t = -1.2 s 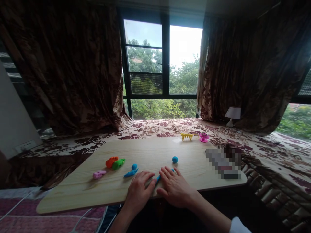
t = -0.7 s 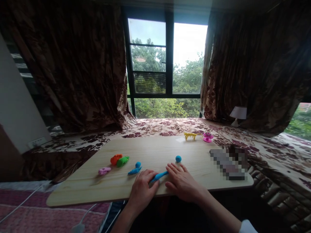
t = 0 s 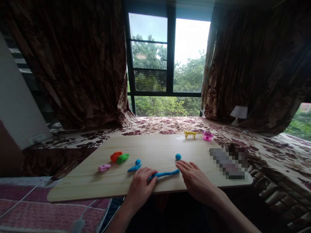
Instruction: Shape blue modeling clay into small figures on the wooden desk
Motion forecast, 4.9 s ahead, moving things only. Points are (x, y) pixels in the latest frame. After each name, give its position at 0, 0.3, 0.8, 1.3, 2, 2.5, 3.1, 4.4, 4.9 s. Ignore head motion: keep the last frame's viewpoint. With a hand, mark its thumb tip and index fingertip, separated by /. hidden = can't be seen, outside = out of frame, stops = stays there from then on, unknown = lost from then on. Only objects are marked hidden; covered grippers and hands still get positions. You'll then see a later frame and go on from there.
blue clay rope: (164, 174) (164, 176) (165, 178) (164, 179) (159, 178) (158, 180) (164, 178) (165, 177) (166, 175)
right hand: (183, 178)/(173, 167) (173, 188)/(171, 172) (171, 198)/(171, 174) (170, 200)/(170, 174) (159, 197)/(160, 176) (157, 199)/(159, 176) (174, 184)/(170, 174) (181, 164)/(176, 158) (176, 180)/(176, 167)

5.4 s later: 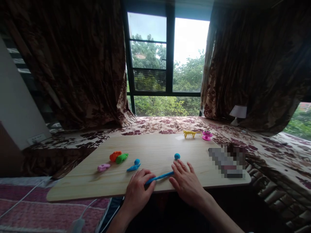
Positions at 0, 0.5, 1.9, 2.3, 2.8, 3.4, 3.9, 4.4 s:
blue clay rope: (163, 176) (157, 179) (168, 167) (172, 165) (178, 177) (166, 174) stops
short tapered blue clay strip: hidden hidden (129, 172) (126, 172) (122, 176) stops
left hand: (154, 180)/(157, 178) (154, 181)/(157, 178) (136, 167)/(137, 168) (131, 173)/(131, 165) (127, 173)/(127, 171) (162, 177)/(164, 175) (165, 175)/(169, 172) (165, 176)/(169, 173)
right hand: (170, 180)/(170, 167) (163, 181)/(160, 174) (169, 167)/(167, 168) (173, 167)/(171, 166) (173, 165)/(171, 164) (180, 172)/(175, 165) (179, 175)/(173, 168) (173, 179)/(172, 169)

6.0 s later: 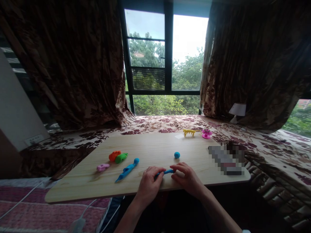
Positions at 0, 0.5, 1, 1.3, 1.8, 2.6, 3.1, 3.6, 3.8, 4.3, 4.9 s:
blue clay rope: (168, 172) (166, 174) (168, 173) (167, 173) (167, 175) (165, 177) (164, 174) (166, 164) (168, 166) (168, 163) (167, 164)
left hand: (164, 172)/(168, 169) (166, 176)/(168, 173) (165, 174)/(168, 172) (165, 174)/(167, 172) (167, 176)/(169, 175) (161, 179)/(162, 176) (159, 175)/(160, 175) (166, 158)/(166, 161) (168, 159)/(169, 164) (170, 162)/(170, 162) (168, 164)/(169, 165)
right hand: (174, 175)/(170, 170) (174, 176)/(169, 174) (175, 174)/(172, 172) (174, 175)/(171, 170) (173, 175)/(170, 170) (173, 175)/(169, 174) (173, 174)/(168, 172) (167, 169)/(163, 168) (170, 172)/(167, 174) (171, 174)/(168, 175) (169, 175)/(167, 177)

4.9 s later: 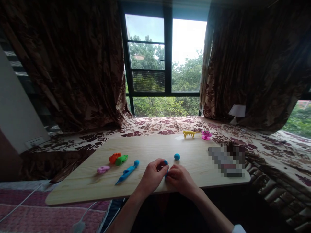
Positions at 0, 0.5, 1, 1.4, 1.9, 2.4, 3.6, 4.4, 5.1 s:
blue clay rope: (167, 166) (166, 169) (164, 168) (167, 176) (162, 179) (162, 173) (164, 181) stops
left hand: (168, 166)/(170, 167) (169, 167)/(171, 165) (165, 172)/(167, 170) (161, 177)/(164, 175) (157, 179)/(161, 178) (158, 176)/(160, 176) (160, 180)/(164, 180) (163, 181)/(164, 182) (163, 181)/(166, 180)
right hand: (170, 177)/(167, 179) (174, 165)/(168, 161) (172, 165)/(170, 163) (175, 178)/(168, 172) (167, 192)/(164, 176) (170, 178)/(167, 178) (169, 181)/(165, 184) (172, 182)/(165, 181) (170, 182)/(167, 181)

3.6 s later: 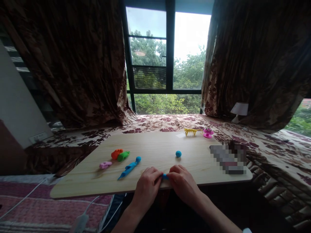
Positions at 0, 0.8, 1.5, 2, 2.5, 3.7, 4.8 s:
blue clay rope: (165, 176) (166, 178) (165, 176) hidden hidden (164, 167) hidden
left hand: (161, 176)/(166, 176) (164, 176)/(166, 178) (165, 177)/(167, 175) (150, 177)/(151, 171) (142, 170)/(144, 163) (165, 168)/(168, 162) (167, 169)/(170, 165)
right hand: (171, 177)/(166, 180) (173, 178)/(166, 177) (172, 178)/(169, 176) (164, 191)/(157, 177) (159, 194)/(157, 173) (168, 171)/(164, 170) (176, 181)/(162, 163)

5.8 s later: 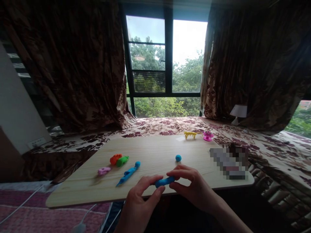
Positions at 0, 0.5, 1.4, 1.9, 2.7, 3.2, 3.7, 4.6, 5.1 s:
blue clay rope: (165, 181) (166, 186) (166, 188) (168, 185) (167, 189) (165, 202) (162, 208) (166, 199) (165, 198)
left hand: (162, 187)/(163, 176) (163, 193)/(165, 184) (163, 193)/(163, 187) (163, 191)/(160, 180) (165, 191)/(166, 187) (165, 190)/(173, 193) (164, 192)/(170, 185) (166, 195)/(168, 189) (167, 197)/(168, 188)
right hand: (172, 185)/(166, 176) (174, 192)/(168, 179) (175, 191)/(168, 182) (176, 191)/(169, 179) (173, 194)/(166, 181) (176, 192)/(162, 182) (171, 210)/(157, 190) (172, 200)/(161, 189) (172, 202)/(158, 189)

